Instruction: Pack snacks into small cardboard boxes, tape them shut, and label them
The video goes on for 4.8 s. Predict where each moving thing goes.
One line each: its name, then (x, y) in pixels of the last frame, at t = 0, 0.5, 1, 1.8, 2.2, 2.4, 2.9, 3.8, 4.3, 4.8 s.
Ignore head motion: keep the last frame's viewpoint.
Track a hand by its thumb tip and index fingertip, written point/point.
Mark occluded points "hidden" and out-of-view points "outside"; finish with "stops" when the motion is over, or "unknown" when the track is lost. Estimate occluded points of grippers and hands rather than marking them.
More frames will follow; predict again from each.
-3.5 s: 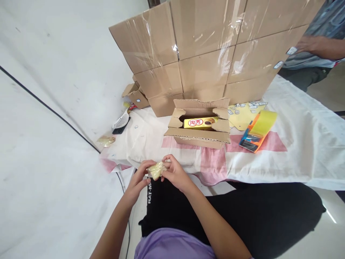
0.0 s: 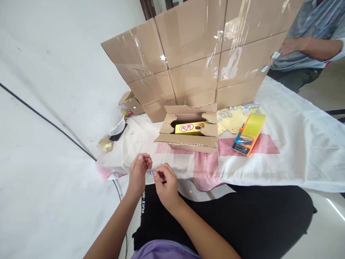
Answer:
small brown cardboard box with yellow snack pack: (190, 132) (190, 132) (190, 132) (188, 136) (189, 133) (189, 129) (184, 132) (164, 125) (158, 127) (155, 131)
left hand: (146, 156)/(148, 159) (131, 145)/(128, 151) unknown
right hand: (155, 173)/(154, 177) (161, 167)/(160, 160) (172, 161)/(171, 161) (188, 158)/(188, 156) (192, 155)/(191, 152) (186, 156)/(194, 137) (204, 143)/(203, 131) (171, 144)/(165, 141) (156, 138)/(161, 139) (154, 131)/(163, 137)

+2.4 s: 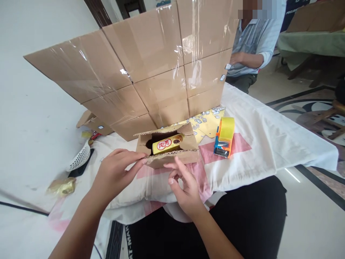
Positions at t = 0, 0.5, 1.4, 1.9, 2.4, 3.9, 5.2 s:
small brown cardboard box with yellow snack pack: (168, 147) (164, 153) (141, 150) (135, 153) (131, 158) (143, 157) (142, 159)
left hand: (145, 163)/(148, 157) (146, 159)/(149, 154) (132, 162)/(141, 175) (130, 166)/(131, 179) (130, 167)/(131, 179) (136, 168)/(142, 175) (137, 169)/(139, 179)
right hand: (171, 180)/(176, 157) (187, 161)/(184, 150) (151, 172)/(142, 170) (130, 168)/(137, 167) (127, 159)/(139, 164) (131, 166)/(149, 166) (134, 164)/(152, 169)

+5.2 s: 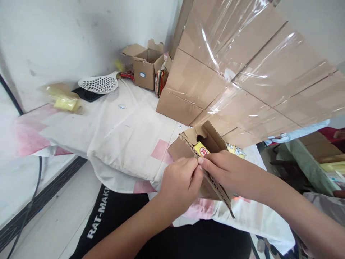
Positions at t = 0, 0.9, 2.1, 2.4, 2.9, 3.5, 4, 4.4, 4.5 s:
small brown cardboard box with yellow snack pack: (201, 157) (201, 171) (200, 145) (196, 146) (201, 143) (200, 155) stops
used tape strip with cardboard residue: hidden (194, 185) (203, 158) (200, 156) (196, 150) (192, 144) (187, 139) (189, 137) (189, 137)
left hand: (199, 165)/(196, 177) (187, 178)/(180, 193) (195, 155)/(186, 167) (192, 155)/(185, 168) (193, 146)/(187, 158) (185, 141)/(184, 156) (185, 138)/(184, 140) (188, 134)/(185, 140) (187, 133)/(184, 141)
right hand: (200, 159)/(211, 177) (202, 175)/(208, 190) (213, 155)/(209, 157) (207, 150)/(207, 154) (204, 149)/(201, 148) (199, 139)/(203, 147) (199, 144)/(200, 148) (204, 142)/(201, 143) (204, 142)/(202, 143)

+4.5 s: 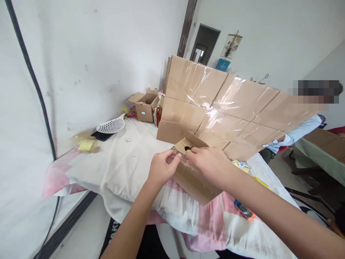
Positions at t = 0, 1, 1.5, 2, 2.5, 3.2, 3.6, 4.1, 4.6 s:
small brown cardboard box with yellow snack pack: (195, 173) (202, 172) (198, 170) (197, 174) (198, 173) (204, 172) stops
used tape strip with cardboard residue: (182, 158) (185, 166) (184, 171) (190, 174) (201, 197) (207, 257) (159, 214) (135, 250) (142, 232)
left hand: (180, 156)/(178, 163) (180, 170)/(186, 176) (182, 179)/(183, 179) (187, 176)/(187, 175) (192, 205)/(194, 209) outside (155, 214)/(150, 204) (140, 213)/(143, 223) (139, 238)/(145, 210)
right hand: (194, 161)/(193, 162) (195, 144)/(201, 153) (201, 163)/(210, 172) (197, 176)/(202, 180) (200, 163)/(200, 170) (206, 156)/(205, 162) (188, 180)/(187, 172) (139, 240)/(137, 258) (142, 222)/(149, 228)

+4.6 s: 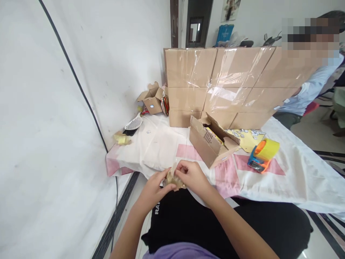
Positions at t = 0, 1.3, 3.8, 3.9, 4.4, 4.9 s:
small brown cardboard box with yellow snack pack: (212, 142) (212, 142) (212, 142) (214, 140) (196, 149) (205, 149)
used tape strip with cardboard residue: (173, 179) (169, 180) hidden hidden (124, 137) (124, 137)
left hand: (173, 182)/(173, 169) (168, 170)/(169, 174) (145, 129)/(138, 132) (164, 126)/(158, 131) (199, 139)/(201, 131) (199, 145)/(210, 140)
right hand: (172, 173)/(177, 176) (169, 175)/(168, 177) (237, 164)/(244, 156) (233, 154)/(243, 143) (223, 160)/(227, 151) (259, 147)/(259, 146)

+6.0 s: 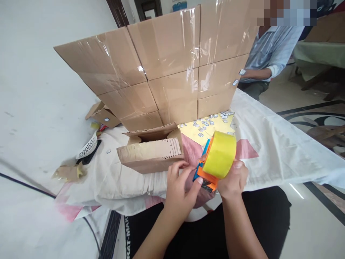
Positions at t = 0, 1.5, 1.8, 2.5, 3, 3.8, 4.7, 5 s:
orange and blue tape dispenser with yellow roll: (216, 161) (283, 186) (215, 150) (213, 153) stops
short piece of clear tape: hidden hidden (132, 177) (151, 191) (137, 149) (124, 141) (146, 140) (151, 139)
left hand: (199, 178)/(198, 167) (135, 179)/(136, 180) (133, 180)/(132, 171) (156, 199)/(156, 178) (130, 177)/(130, 163) (137, 153)/(141, 144) (155, 162)/(153, 149) (157, 159)/(157, 147)
right hand: (234, 160)/(212, 171) (339, 172)/(271, 182) (214, 138)/(213, 138) (153, 193)/(151, 196) (162, 140)/(161, 148) (140, 135)/(140, 137) (158, 132)/(159, 116) (194, 109)/(197, 105)

